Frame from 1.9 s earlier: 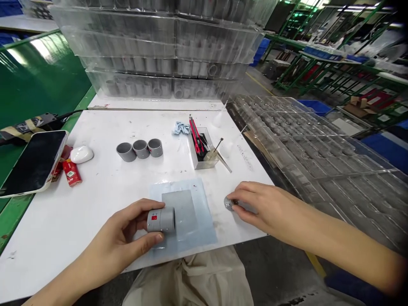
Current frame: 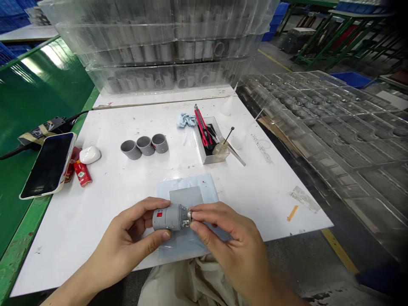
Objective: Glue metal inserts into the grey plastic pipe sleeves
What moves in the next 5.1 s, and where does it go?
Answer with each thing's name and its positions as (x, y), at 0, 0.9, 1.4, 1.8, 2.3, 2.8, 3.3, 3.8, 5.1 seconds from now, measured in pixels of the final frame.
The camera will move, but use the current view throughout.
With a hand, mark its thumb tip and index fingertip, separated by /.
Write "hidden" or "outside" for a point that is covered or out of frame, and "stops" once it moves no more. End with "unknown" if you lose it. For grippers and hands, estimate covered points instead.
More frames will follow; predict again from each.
grey plastic pipe sleeve with red mark: (168, 218) (184, 211) (180, 204) (181, 206) (181, 206) (183, 208) (189, 222) (188, 221) (186, 213)
round metal insert: (185, 218) (184, 210) (181, 206) (182, 207) (182, 206) (183, 208) hidden hidden (186, 212)
thin metal rod with round head: (228, 136) (228, 136) (227, 140) (229, 172) (190, 191) (276, 145) (232, 137) (216, 222) (260, 135)
left hand: (171, 227)/(169, 205) (181, 216)/(183, 193) (181, 211)/(182, 189) (181, 215)/(182, 191) (183, 216)/(184, 192) (182, 217)/(184, 194) (179, 223)/(194, 206) (182, 227)/(194, 204) (181, 221)/(187, 196)
right hand: (194, 223)/(188, 219) (229, 155)/(231, 147) (229, 135)/(230, 138) (236, 158)/(235, 155) (191, 188)/(186, 187) (274, 142)/(276, 133) (231, 131)/(231, 134) (223, 218)/(221, 216) (271, 133)/(268, 131)

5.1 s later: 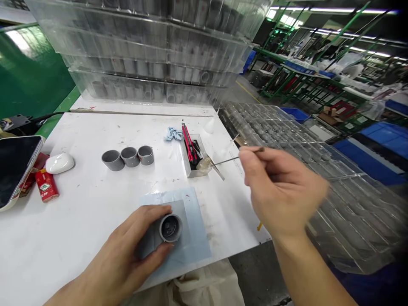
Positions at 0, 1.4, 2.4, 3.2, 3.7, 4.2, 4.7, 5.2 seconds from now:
grey plastic pipe sleeve with red mark: (113, 160) (113, 160) (133, 205) (153, 238) (153, 240) stops
thin metal rod with round head: (237, 158) (209, 154) stops
white glue bottle with long nozzle: (222, 151) (247, 176) (258, 218) (242, 232) (228, 246) (230, 249) (229, 241) (229, 244)
right hand: (246, 157)/(243, 155) (240, 180)/(249, 183) (247, 218)/(249, 201) unknown

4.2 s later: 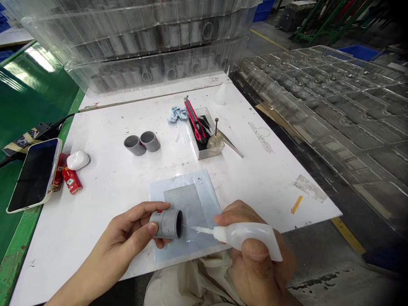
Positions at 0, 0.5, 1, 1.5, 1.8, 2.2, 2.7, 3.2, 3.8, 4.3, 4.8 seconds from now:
white glue bottle with long nozzle: (250, 238) (248, 229) (247, 233) (258, 226) (249, 229) (243, 221) (242, 222) (249, 226) (243, 225) (243, 220) (242, 224)
left hand: (158, 216)/(168, 208) (160, 223)/(166, 210) (160, 223)/(168, 209) (161, 236)/(167, 209) (163, 236)/(168, 210) (162, 235)/(168, 212) (162, 236)/(169, 211) (162, 236)/(166, 213) (163, 235)/(163, 233) (163, 235)/(165, 232) (161, 239)/(164, 232)
right hand: (252, 240)/(221, 223) (249, 231)/(221, 217) (249, 233)/(221, 225) (281, 221)/(233, 219) (257, 233)/(224, 219) (246, 221)/(217, 212) (243, 221)/(217, 216) (260, 216)/(225, 222) (250, 226)/(216, 215) (248, 217)/(219, 214) (243, 218)/(217, 220)

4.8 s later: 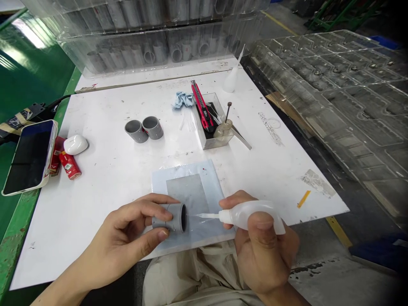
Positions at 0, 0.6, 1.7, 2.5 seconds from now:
white glue bottle with long nozzle: (252, 216) (277, 221) (255, 217) (253, 221)
left hand: (164, 227)/(168, 221) (166, 229)/(170, 203) (165, 230)/(172, 210) (157, 234)/(167, 230)
right hand: (255, 211)/(225, 211) (303, 217)/(243, 213) (262, 208)/(231, 214) (262, 210)/(223, 223)

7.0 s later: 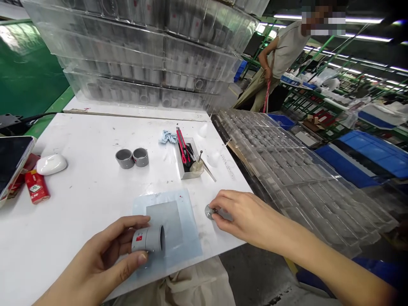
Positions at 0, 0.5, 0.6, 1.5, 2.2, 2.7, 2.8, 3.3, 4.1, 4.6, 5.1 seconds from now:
grey plastic pipe sleeve with red mark: (149, 239) (148, 238) (149, 240) (148, 240) (144, 242) (156, 226) (159, 227) (165, 223) (163, 221) (164, 221) (168, 229)
round metal insert: (210, 212) (170, 236) (169, 238) (166, 239) (163, 239) (156, 227) (161, 226) (165, 224) (164, 222) (164, 222) (167, 228)
thin metal rod with round head: (200, 156) (200, 156) (200, 156) (200, 156) (200, 156) (200, 156) (200, 156) (206, 155) (179, 203) (177, 203) (228, 153)
left hand: (147, 243)/(147, 224) (150, 243)/(150, 227) (150, 244)/(151, 227) (150, 244)/(151, 226) (141, 251)/(140, 225) (157, 232)/(158, 212) (161, 232)/(164, 213) (162, 234)/(167, 213) (163, 231)/(165, 208) (165, 231)/(165, 209) (165, 237)/(170, 213)
right hand: (215, 213)/(210, 212) (177, 242)/(174, 232) (175, 242)/(172, 233) (171, 244)/(169, 233) (177, 248)/(165, 237) (178, 230)/(167, 223) (193, 205)/(186, 195) (204, 153)/(202, 155) (181, 205)/(178, 202) (180, 204)/(172, 198) (238, 153)/(237, 152)

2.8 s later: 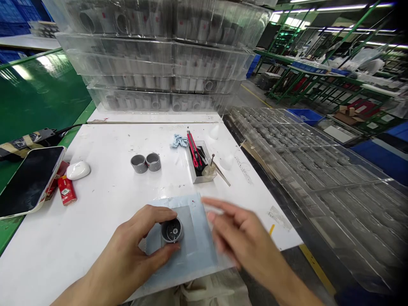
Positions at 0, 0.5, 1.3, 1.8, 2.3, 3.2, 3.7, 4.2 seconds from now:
grey plastic pipe sleeve with red mark: (171, 232) (178, 229) (176, 226) (177, 226) (180, 235) (183, 241) (185, 244) (183, 240)
round metal insert: (173, 231) (178, 229) (176, 227) (177, 227) (180, 233) hidden hidden (184, 241)
thin metal rod with round head: (212, 162) (218, 158) (191, 210) (189, 210) (242, 157) (205, 227) (198, 227) (236, 211)
left hand: (173, 238)/(177, 218) (175, 240)/(180, 218) (176, 236)/(177, 213) (178, 236)/(177, 213) (178, 242)/(182, 218) (180, 249)/(187, 225) (178, 251)/(192, 229) (174, 246)/(184, 224)
right hand: (205, 212)/(198, 200) (215, 156)/(214, 159) (193, 212)/(189, 209) (192, 210)/(184, 204) (253, 156)/(252, 155) (215, 229)/(211, 228) (198, 228)/(193, 230) (234, 202)/(234, 198)

